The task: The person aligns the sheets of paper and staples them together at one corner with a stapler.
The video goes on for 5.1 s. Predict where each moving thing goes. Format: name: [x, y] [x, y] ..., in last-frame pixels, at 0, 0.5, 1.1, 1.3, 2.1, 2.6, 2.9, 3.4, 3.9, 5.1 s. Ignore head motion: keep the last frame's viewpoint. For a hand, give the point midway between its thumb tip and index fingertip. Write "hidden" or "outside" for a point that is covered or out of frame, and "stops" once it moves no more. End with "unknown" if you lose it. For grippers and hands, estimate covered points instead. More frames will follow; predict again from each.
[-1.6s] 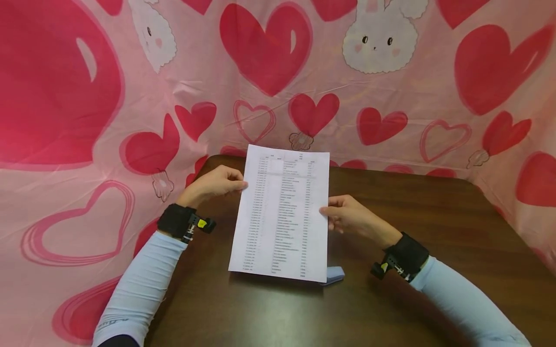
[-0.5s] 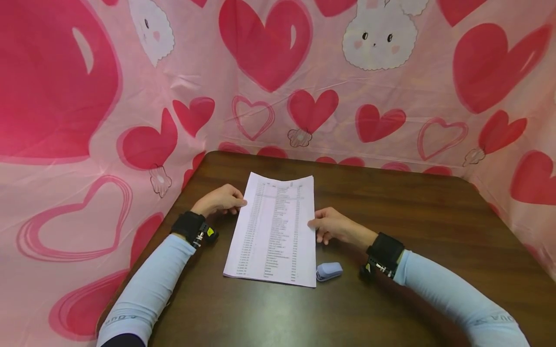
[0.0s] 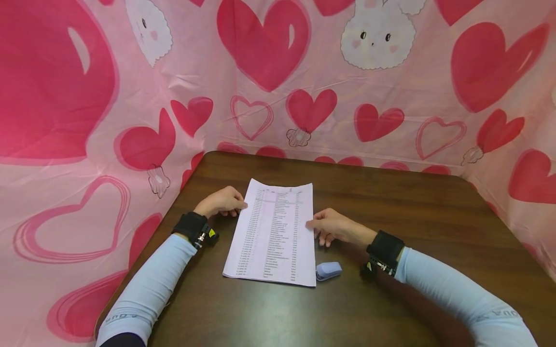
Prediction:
small light blue stapler: [328, 271] [328, 271] [328, 271] [328, 271] [328, 271] [328, 271] [330, 272] [332, 262] [338, 221] [335, 202]
left hand: [241, 210] [239, 197] [284, 210] [292, 213] [318, 247] [318, 266] [319, 271] [321, 267] [330, 223] [328, 203]
right hand: [304, 230] [317, 231] [336, 233] [340, 236] [336, 257] [334, 266] [334, 274] [336, 269] [341, 228] [335, 205]

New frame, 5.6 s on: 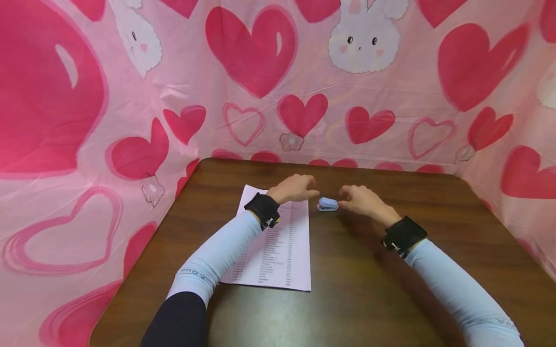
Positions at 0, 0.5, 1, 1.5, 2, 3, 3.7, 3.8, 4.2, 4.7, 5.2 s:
stack of printed white paper: [270, 236] [270, 236] [270, 236] [270, 236] [268, 235] [270, 238] [276, 239] [277, 240] [280, 253] stops
left hand: [313, 191] [270, 175] [236, 189] [237, 196] [238, 197] [243, 188] [246, 186] [247, 190] [249, 203] [251, 208] [250, 209]
right hand: [336, 202] [332, 204] [317, 220] [309, 221] [307, 220] [310, 216] [314, 211] [314, 212] [313, 221] [318, 223] [318, 224]

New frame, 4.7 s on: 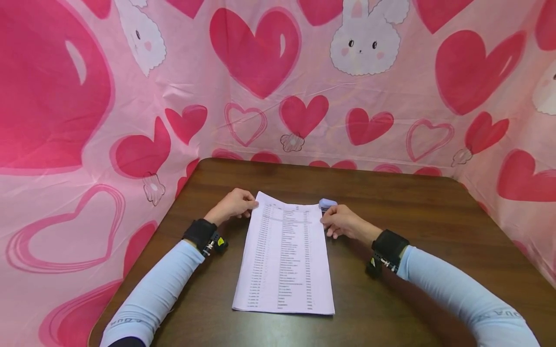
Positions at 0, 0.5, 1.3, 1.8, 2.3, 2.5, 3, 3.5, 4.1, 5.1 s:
left hand: [252, 207] [251, 209] [253, 213] [254, 194] [313, 185] [316, 189] [322, 196] [324, 202] [321, 204] [321, 204]
right hand: [319, 223] [319, 224] [323, 224] [333, 211] [333, 195] [334, 193] [331, 197] [328, 202] stops

